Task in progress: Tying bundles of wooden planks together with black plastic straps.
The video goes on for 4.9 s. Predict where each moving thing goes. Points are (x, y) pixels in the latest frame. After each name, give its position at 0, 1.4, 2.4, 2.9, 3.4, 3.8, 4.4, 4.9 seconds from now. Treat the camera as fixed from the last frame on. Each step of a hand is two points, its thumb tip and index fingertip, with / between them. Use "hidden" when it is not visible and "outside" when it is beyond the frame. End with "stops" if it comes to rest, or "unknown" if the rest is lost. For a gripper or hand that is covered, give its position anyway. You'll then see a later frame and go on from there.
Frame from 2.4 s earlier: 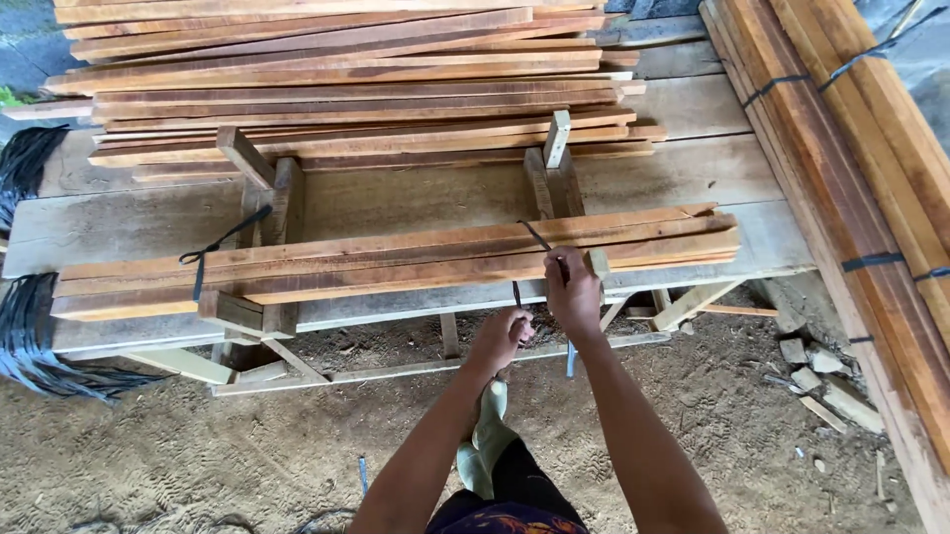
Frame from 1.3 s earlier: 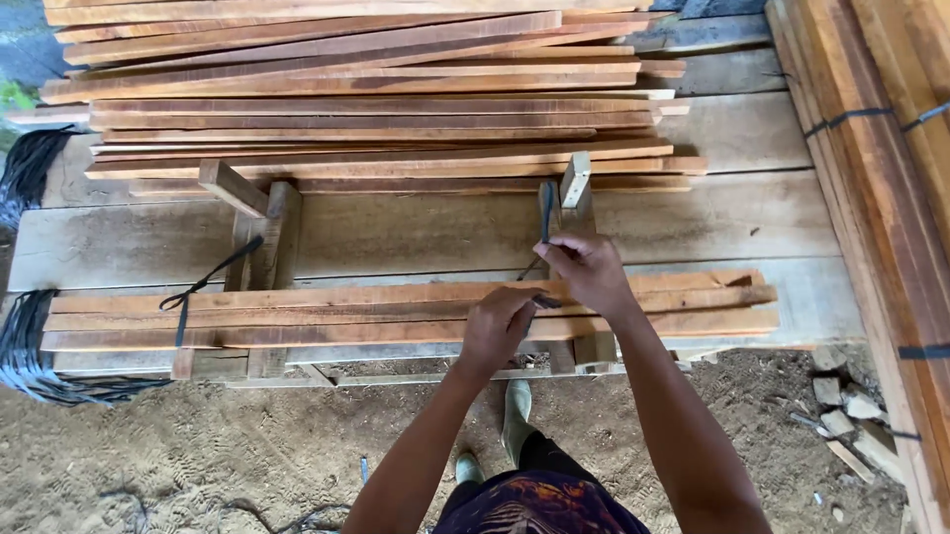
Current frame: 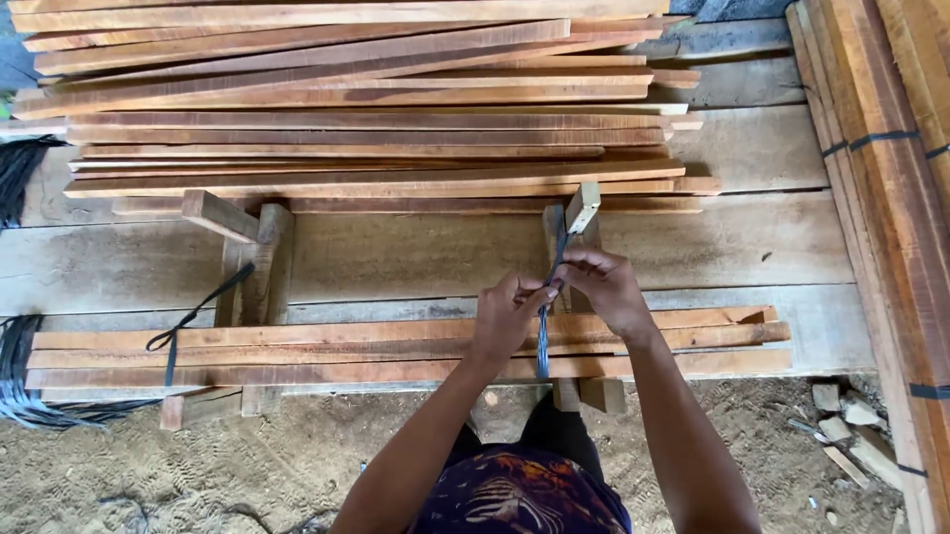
left hand: (549, 288)/(541, 286) (540, 272)/(554, 290) (506, 279)/(520, 285) (517, 271)/(529, 288) (521, 311)/(522, 337) (525, 333)/(533, 351) (529, 349)/(536, 368) (537, 346)/(554, 323)
right hand: (560, 270)/(553, 253) (578, 280)/(558, 268) (596, 237)/(579, 242) (571, 243)/(559, 257) (552, 230)/(544, 240) (526, 230)/(528, 258) (515, 256)/(524, 279) (523, 263)/(527, 267)

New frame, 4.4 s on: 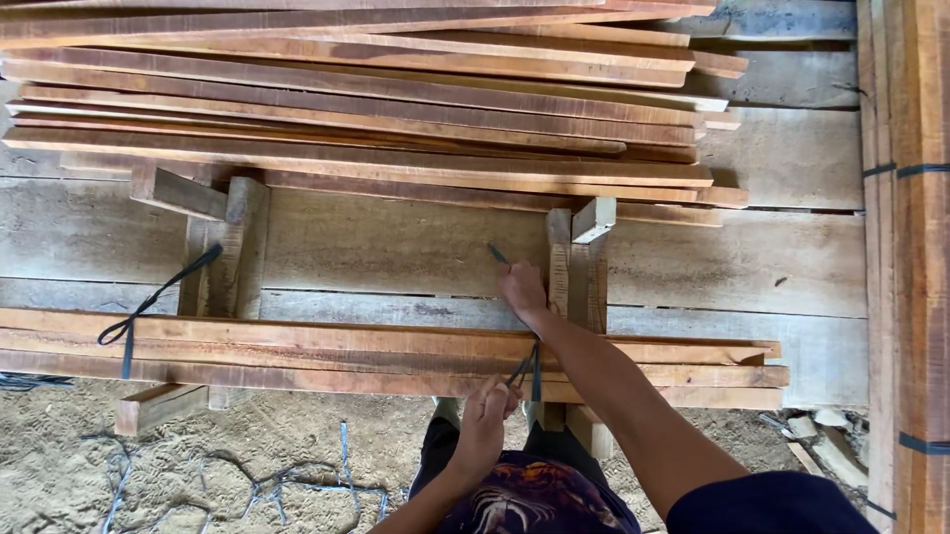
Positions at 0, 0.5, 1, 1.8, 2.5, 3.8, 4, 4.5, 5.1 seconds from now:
left hand: (502, 388)/(506, 411) (509, 387)/(530, 366) (521, 371)/(534, 371) (516, 334)/(527, 369) (513, 323)/(523, 357) (523, 365)/(526, 385) (532, 340)/(522, 366) (514, 289)/(510, 310) (532, 342)/(521, 349)
right hand: (502, 268)/(510, 294) (510, 276)/(514, 281) (519, 269)/(518, 289) (546, 249)/(543, 261) (503, 267)/(505, 289) (516, 261)/(518, 287) (565, 265)/(552, 292) (554, 382)/(544, 375) (545, 378)/(537, 366)

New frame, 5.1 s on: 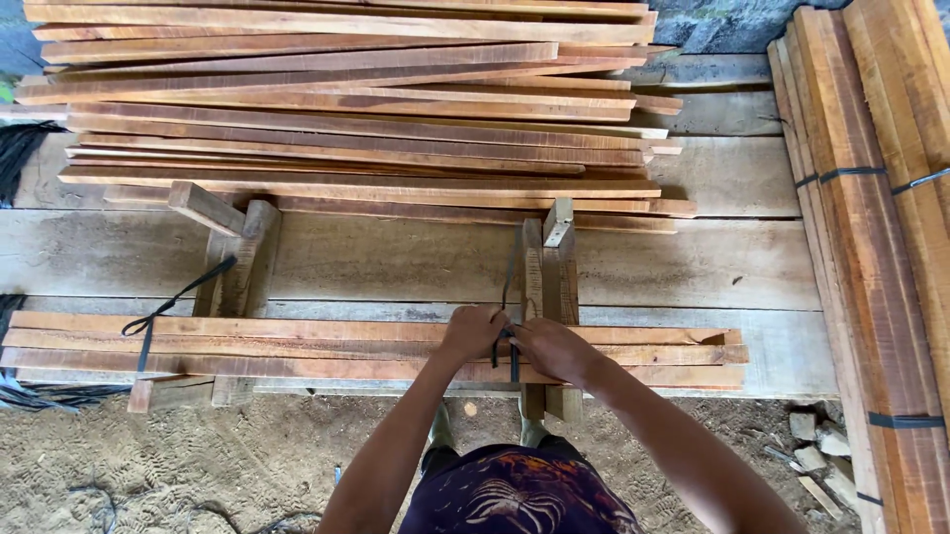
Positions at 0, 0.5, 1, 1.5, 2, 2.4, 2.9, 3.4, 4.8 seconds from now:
left hand: (506, 314)/(498, 326) (512, 303)/(502, 320) (518, 320)/(514, 298) (524, 328)/(502, 325) (522, 321)/(511, 313) (518, 323)/(508, 316) (516, 331)/(502, 315) (511, 320)/(492, 313) (521, 320)/(514, 310)
right hand: (517, 343)/(511, 334) (519, 345)/(512, 335) (534, 319)/(533, 338) (497, 287)/(507, 317) (513, 323)/(520, 284) (520, 326)/(512, 310) (520, 326)/(512, 316) (517, 322)/(511, 314) (521, 308)/(527, 313)

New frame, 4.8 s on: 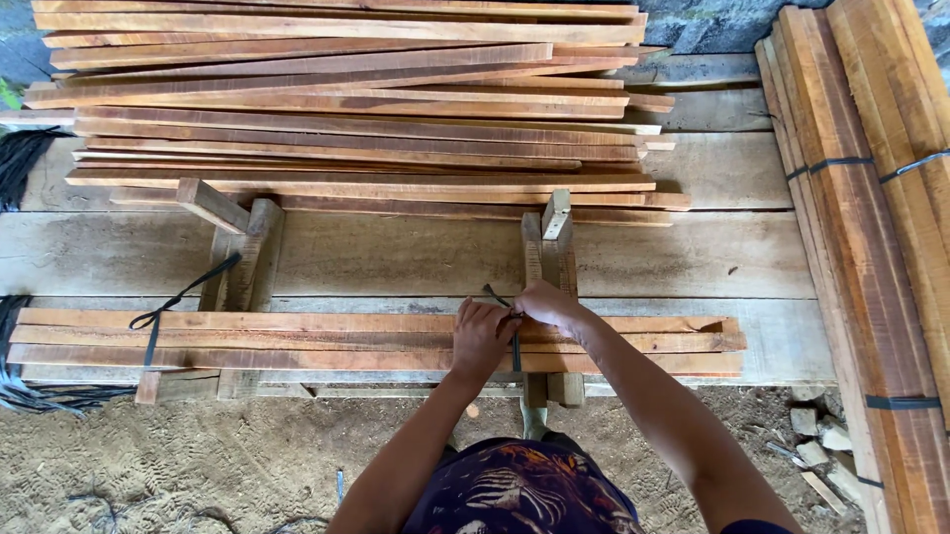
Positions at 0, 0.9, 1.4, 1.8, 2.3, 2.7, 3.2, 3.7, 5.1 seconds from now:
bundle of wooden planks: (377, 341) (377, 341) (377, 341) (377, 341) (377, 341) (377, 341) (361, 347) (341, 348) (364, 300)
black plastic strap: (514, 326) (511, 328) (508, 328) (509, 333) (502, 338) (506, 345) (506, 331) stops
left hand: (515, 321)/(508, 311) (502, 315)/(502, 321) (505, 339)/(500, 352) (508, 342)/(501, 353) (490, 345)/(484, 354) (436, 335)/(428, 322) (295, 311)/(288, 322) (298, 349)/(279, 307) (289, 319)/(309, 281)
right hand: (516, 310)/(522, 315) (511, 299)/(518, 302) (503, 277)/(507, 284) (499, 283)/(503, 284) (504, 287)/(510, 285) (474, 310)/(493, 319) (456, 318)/(470, 321) (435, 363)/(458, 316) (479, 335)/(484, 275)

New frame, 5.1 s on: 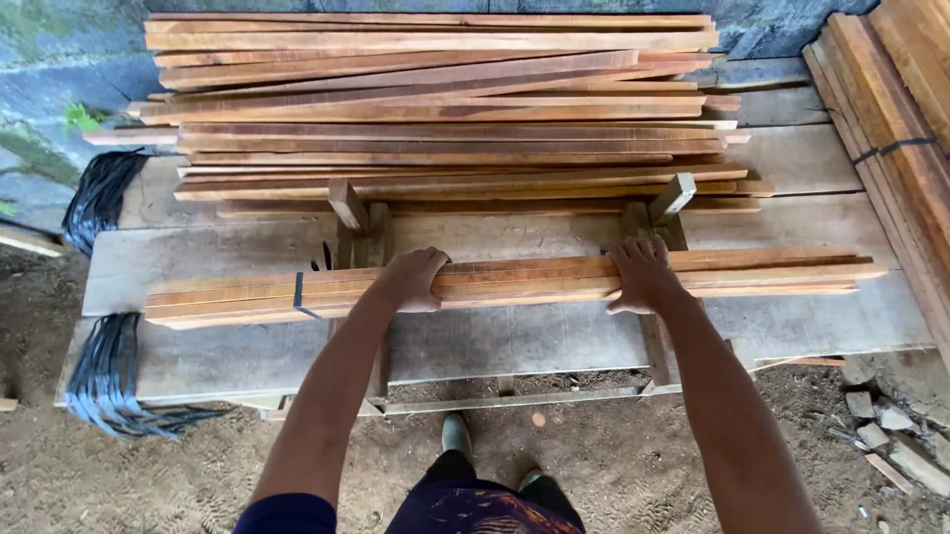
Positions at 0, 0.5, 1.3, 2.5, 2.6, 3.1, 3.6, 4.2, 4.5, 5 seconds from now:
left hand: (430, 307)/(443, 270) (433, 310)/(452, 264) (468, 311)/(458, 269) (454, 311)/(449, 274) (454, 311)/(450, 276) (554, 308)/(552, 254) (550, 304)/(549, 256) (635, 309)/(637, 246) (644, 286)/(664, 252) (642, 283)/(659, 255)
right hand: (610, 313)/(609, 255) (596, 306)/(600, 256) (620, 302)/(619, 259) (593, 306)/(592, 266) (595, 305)/(595, 267) (600, 306)/(592, 253) (723, 301)/(725, 258) (722, 299)/(722, 257) (717, 302)/(718, 253) (722, 302)/(714, 255)

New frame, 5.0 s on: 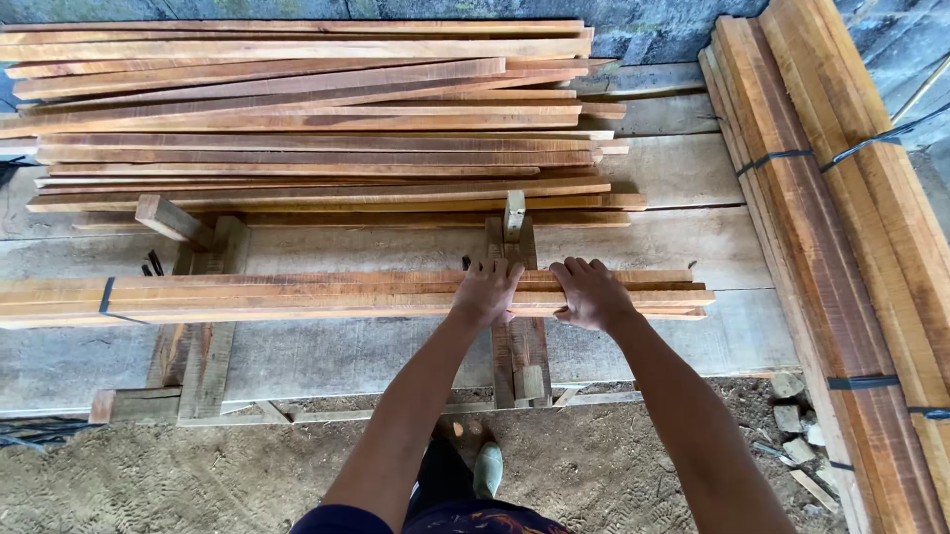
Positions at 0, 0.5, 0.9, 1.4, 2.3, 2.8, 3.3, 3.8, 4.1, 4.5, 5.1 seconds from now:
bundle of wooden planks: (341, 295) (341, 294) (337, 298) (358, 300) (363, 296) (358, 295) (359, 293) (359, 297) (358, 303) (341, 302) (320, 302)
left hand: (503, 295)/(512, 268) (509, 316)/(510, 259) (380, 319)/(381, 269) (375, 319)/(367, 279) (347, 317)/(344, 273) (283, 317)/(253, 279) (282, 317)/(252, 281) (282, 318)/(259, 275) (267, 320)/(252, 277) (142, 326)/(117, 275) (124, 326)/(109, 283)
right hand: (559, 317)/(553, 269) (560, 316)/(556, 271) (556, 320)/(558, 274) (542, 323)/(557, 274) (407, 320)/(415, 276) (408, 317)/(421, 274) (407, 319)/(422, 273) (393, 321)/(414, 276) (299, 328)/(321, 282) (232, 325)/(248, 278) (206, 324)/(227, 277)

